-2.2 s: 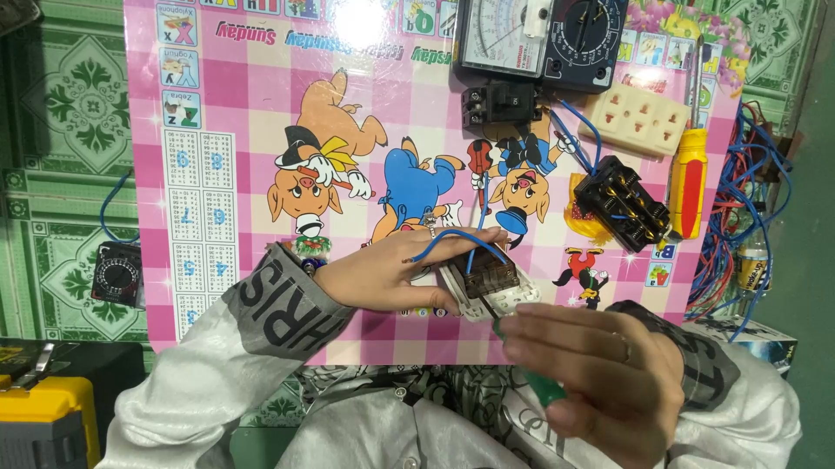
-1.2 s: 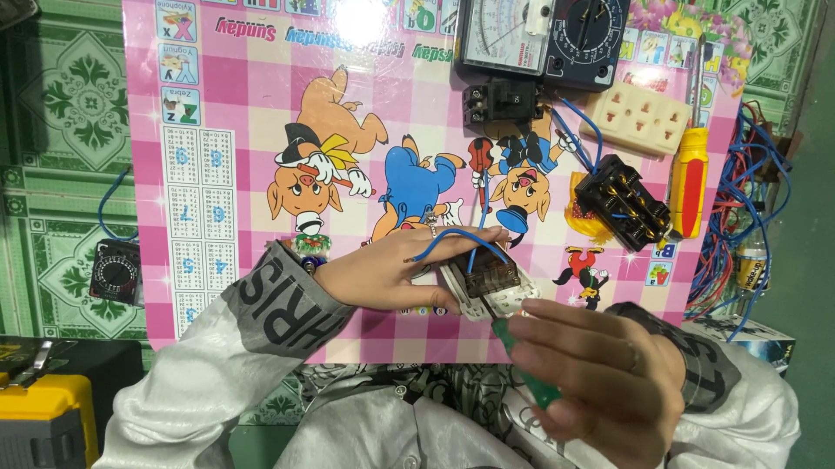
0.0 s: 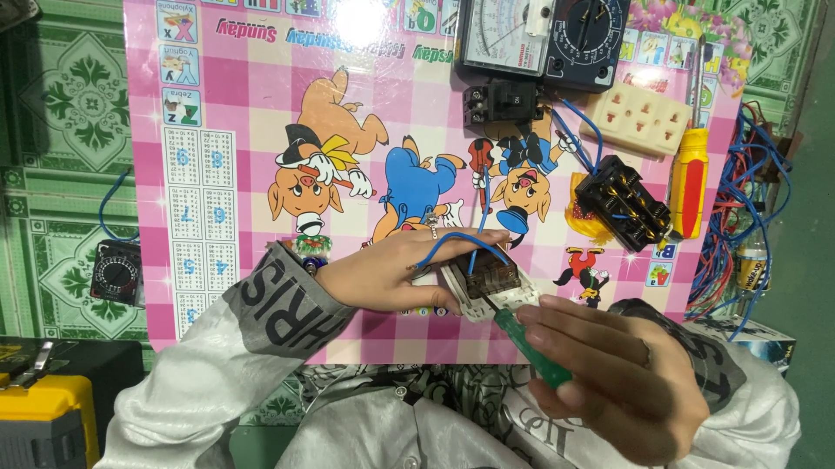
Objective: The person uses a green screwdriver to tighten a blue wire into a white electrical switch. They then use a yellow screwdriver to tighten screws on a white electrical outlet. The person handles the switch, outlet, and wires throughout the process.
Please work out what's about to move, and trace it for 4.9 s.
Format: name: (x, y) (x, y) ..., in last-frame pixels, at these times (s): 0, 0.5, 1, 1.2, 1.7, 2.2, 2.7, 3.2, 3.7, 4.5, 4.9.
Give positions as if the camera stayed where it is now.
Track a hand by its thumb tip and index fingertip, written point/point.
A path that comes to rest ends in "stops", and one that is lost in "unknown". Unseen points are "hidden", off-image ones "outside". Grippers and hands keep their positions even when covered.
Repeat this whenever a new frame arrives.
white electrical switch with blue wires: (489, 280) (489, 275) (492, 277) (491, 277) (493, 278) (492, 278) (492, 277) (488, 265) (487, 258) (485, 275) (482, 275)
green screwdriver: (524, 344) (523, 343) (549, 322) (542, 317) (540, 319) (539, 319) (531, 332) (524, 329) (520, 313) hidden hidden
left hand: (463, 303)/(500, 247) (463, 302)/(500, 232) (464, 303)/(502, 241) (463, 303)/(502, 241) (465, 303)/(503, 242) (466, 304)/(504, 242) (465, 303)/(502, 241) (463, 293)/(499, 222) (463, 285)/(496, 214) (459, 299)/(489, 231) (465, 294)/(478, 242)
right hand: (530, 383)/(573, 387) (522, 379)/(570, 388) (609, 384)/(613, 366) (608, 380)/(598, 361) (586, 371)/(590, 360) (585, 371)/(595, 359) (578, 409)/(572, 394) (555, 389)/(573, 391) (532, 359)/(560, 356) (514, 310)/(515, 276) (528, 290)/(545, 302)

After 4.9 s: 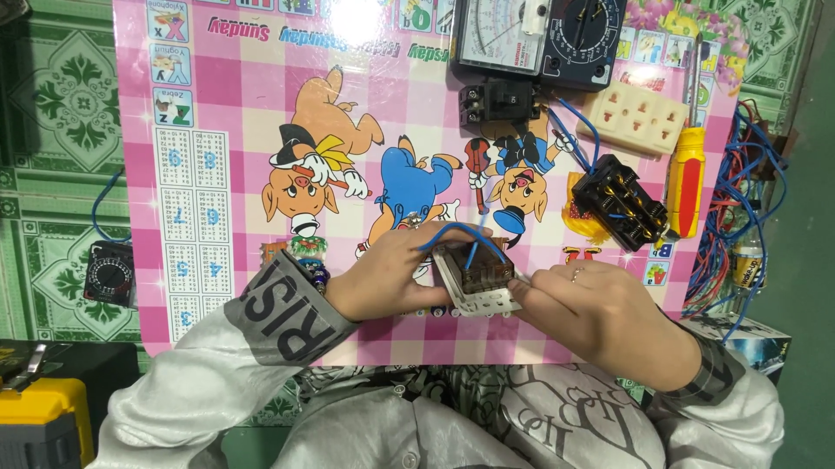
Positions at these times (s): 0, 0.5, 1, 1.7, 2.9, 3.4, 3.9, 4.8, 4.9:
green screwdriver: hidden (614, 271) (549, 236) (566, 327) (530, 350) (582, 342) (547, 340) (531, 341) (534, 341)
left hand: (461, 294)/(474, 243) (463, 287)/(480, 258) (464, 285)/(482, 257) (458, 275)/(483, 256) stops
right hand: (524, 291)/(541, 303) (608, 274)/(613, 256) (534, 240)/(545, 207) (564, 340)/(565, 316) (529, 373)/(529, 348) (577, 361)/(576, 342) (540, 365)/(547, 337) (517, 349)/(529, 329) (519, 357)/(531, 331)

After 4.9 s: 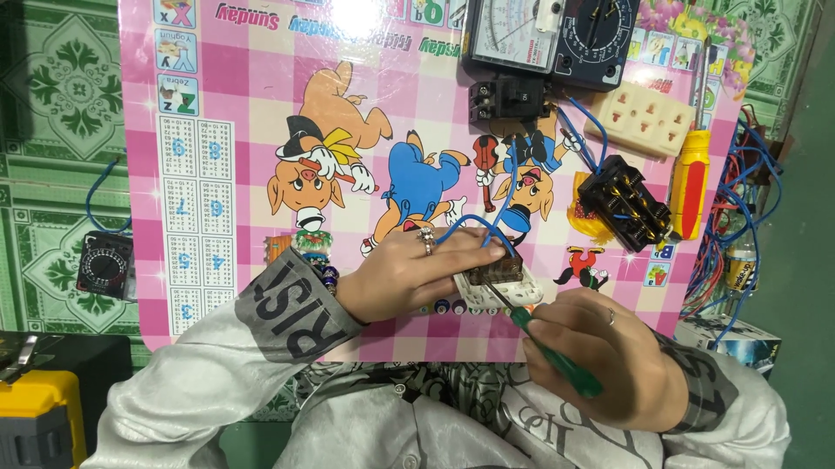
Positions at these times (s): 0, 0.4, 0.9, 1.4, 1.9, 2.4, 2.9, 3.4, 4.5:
green screwdriver: (541, 339) (567, 342) (550, 351) (543, 350) (533, 353) (537, 348) (578, 380) (539, 352) (528, 349)
right hand: (525, 354)/(539, 329) (556, 364)/(560, 336) (546, 369)/(557, 347) (532, 369)/(551, 348) (519, 370)/(536, 350) (517, 357)/(535, 338) (560, 405)/(582, 378) (527, 367)/(550, 352) (513, 353)/(544, 343)

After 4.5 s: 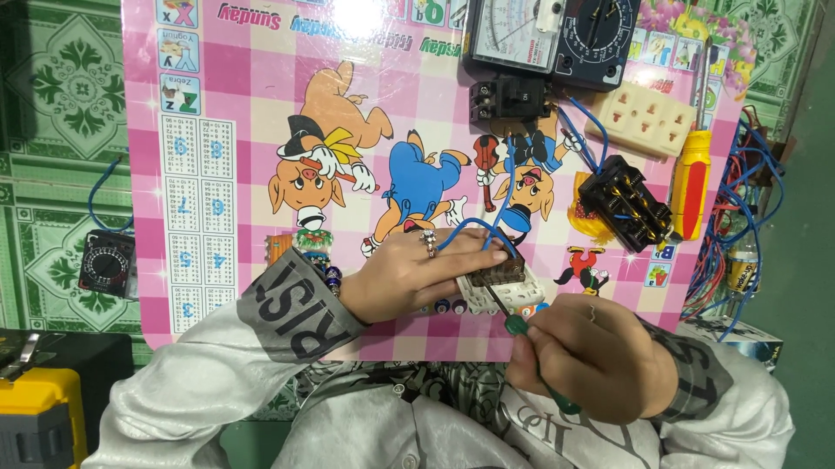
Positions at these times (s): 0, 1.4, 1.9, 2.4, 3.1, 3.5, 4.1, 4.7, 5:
white electrical switch with blue wires: (497, 276) (503, 271) (466, 211) (443, 175) (409, 150) (390, 130) (379, 132) stops
green screwdriver: (530, 347) (637, 332) (715, 332) (737, 338) (764, 324) (764, 316) (767, 318) (764, 315) (756, 311)
left hand: (469, 277)/(496, 256) (470, 272)/(496, 249) (456, 228)/(480, 218) (454, 229)/(458, 217) (428, 188)/(415, 119) (418, 168)/(396, 94) (243, 79)/(272, 93) (376, 189)/(368, 109) (383, 176)/(377, 108)
right hand: (515, 350)/(546, 341) (621, 352)/(617, 317) (740, 355)/(712, 315) (775, 359)/(745, 327) (789, 330)/(750, 312) (798, 313)/(760, 299) (824, 321)/(771, 300) (820, 313)/(770, 298) (808, 309)/(763, 296)

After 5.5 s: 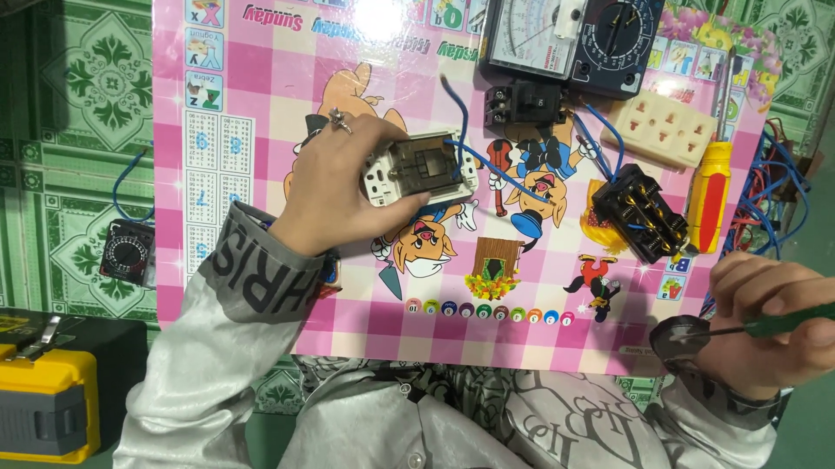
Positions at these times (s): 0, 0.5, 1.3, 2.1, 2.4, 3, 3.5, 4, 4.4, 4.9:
white electrical switch with blue wires: (419, 169) (439, 190) (455, 210) (447, 202) (447, 204) (453, 213) (466, 225) stops
green screwdriver: (766, 327) (762, 324) (744, 313) (675, 29) (659, 32) (563, 217) (539, 225) (515, 251) (498, 254) (498, 257)
left hand: (422, 195)/(401, 142) (425, 226)/(429, 159) (427, 250)/(441, 189) (425, 233)/(425, 184) (439, 242)/(456, 173) (464, 243)/(473, 191) (478, 257)/(481, 207) stops
right hand: (809, 329)/(765, 313) (797, 321)/(759, 312) (761, 305)/(741, 298) (640, 38)/(670, 21) (635, 34)/(656, 22) (566, 226)/(576, 221) (554, 229)/(559, 227) (498, 252)/(502, 248) (483, 257)/(485, 250) (481, 260)/(484, 253)

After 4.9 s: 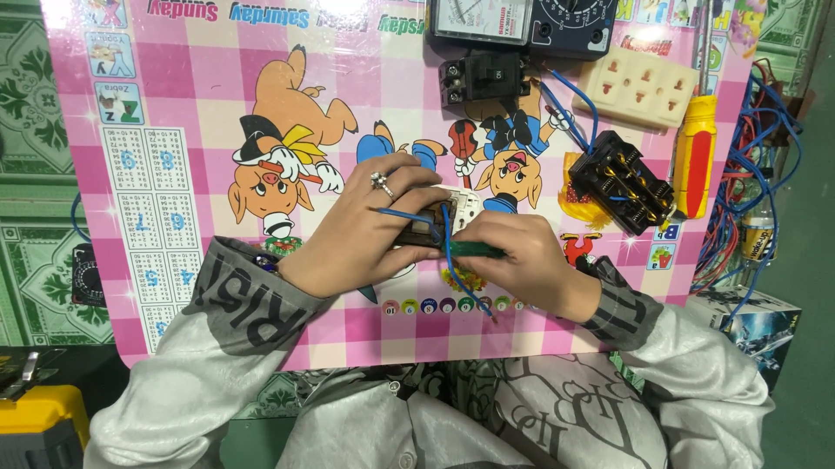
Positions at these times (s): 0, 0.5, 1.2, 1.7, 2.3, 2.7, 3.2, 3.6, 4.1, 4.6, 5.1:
white electrical switch with blue wires: (431, 221) (447, 249) (431, 221) stops
green screwdriver: (471, 249) (545, 260) (473, 247) (470, 251) (471, 248) (468, 252) (556, 238) (523, 250) (516, 244) (513, 249) (501, 257)
left hand: (446, 256)/(449, 197) (443, 284)/(460, 226) (452, 255)/(448, 197) stops
right hand: (453, 255)/(456, 246) (505, 270)/(516, 258) (462, 246)/(459, 241) (456, 248)/(460, 246) (461, 244)/(462, 242) (454, 251)/(460, 243) (538, 247)/(531, 219) (515, 258)/(530, 237) (501, 254)/(526, 233) (497, 257)/(522, 235) (483, 268)/(496, 246)

